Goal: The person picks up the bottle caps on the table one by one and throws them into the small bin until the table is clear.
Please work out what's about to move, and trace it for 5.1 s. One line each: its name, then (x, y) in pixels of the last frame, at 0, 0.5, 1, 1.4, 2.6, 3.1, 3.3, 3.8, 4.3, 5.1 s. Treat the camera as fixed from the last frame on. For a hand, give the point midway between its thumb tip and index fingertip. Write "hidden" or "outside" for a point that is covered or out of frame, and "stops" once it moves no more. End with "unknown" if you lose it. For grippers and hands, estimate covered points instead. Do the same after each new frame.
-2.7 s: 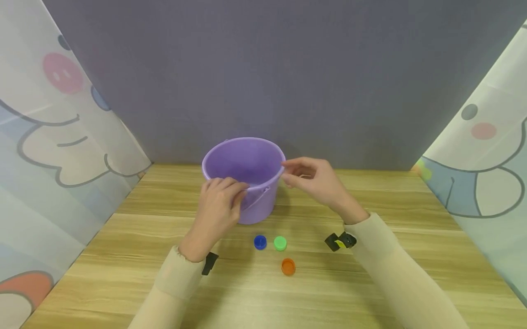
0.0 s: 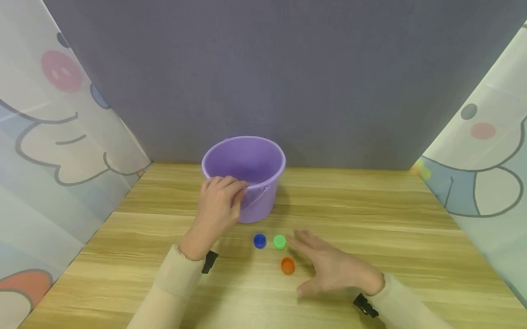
orange bottle cap: (287, 265) (287, 265) (287, 265) (288, 264) (287, 255) (286, 246) (287, 239) (288, 226) (284, 214) (283, 193)
right hand: (291, 270) (287, 266) (286, 268) (285, 273) (284, 262) (285, 254) (285, 248) (287, 234) (282, 219) (279, 197)

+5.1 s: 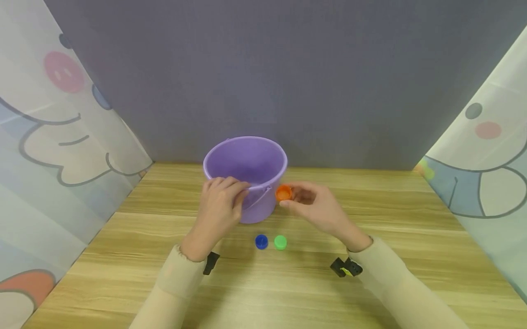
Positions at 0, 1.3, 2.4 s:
orange bottle cap: (284, 194) (274, 166) (268, 156)
right hand: (280, 198) (269, 168) (265, 157)

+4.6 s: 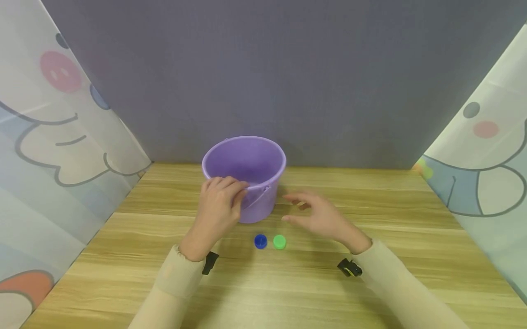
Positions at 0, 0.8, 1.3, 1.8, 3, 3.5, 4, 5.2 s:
green bottle cap: (279, 241) (279, 241) (279, 241) (279, 241) (280, 244) (283, 240) (283, 233) (285, 214)

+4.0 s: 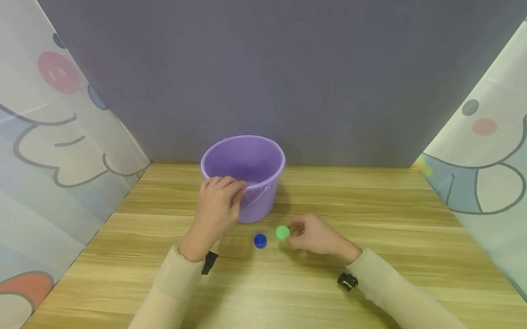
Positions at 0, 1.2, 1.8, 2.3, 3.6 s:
green bottle cap: (282, 232) (284, 213) (285, 199) (284, 187) (274, 161)
right hand: (283, 242) (285, 220) (285, 205) (283, 192) (273, 164)

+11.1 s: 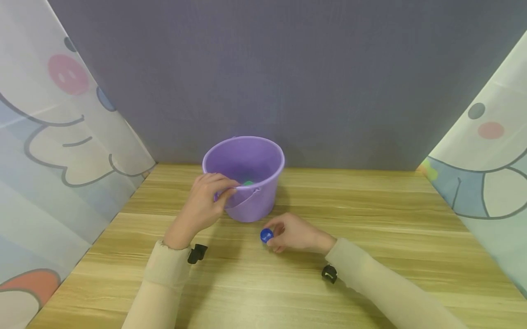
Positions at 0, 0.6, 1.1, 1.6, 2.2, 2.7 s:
blue bottle cap: (267, 236) (270, 227) (273, 216) (275, 204) (274, 192) (273, 180)
right hand: (264, 243) (267, 234) (270, 222) (271, 210) (270, 196) (269, 183)

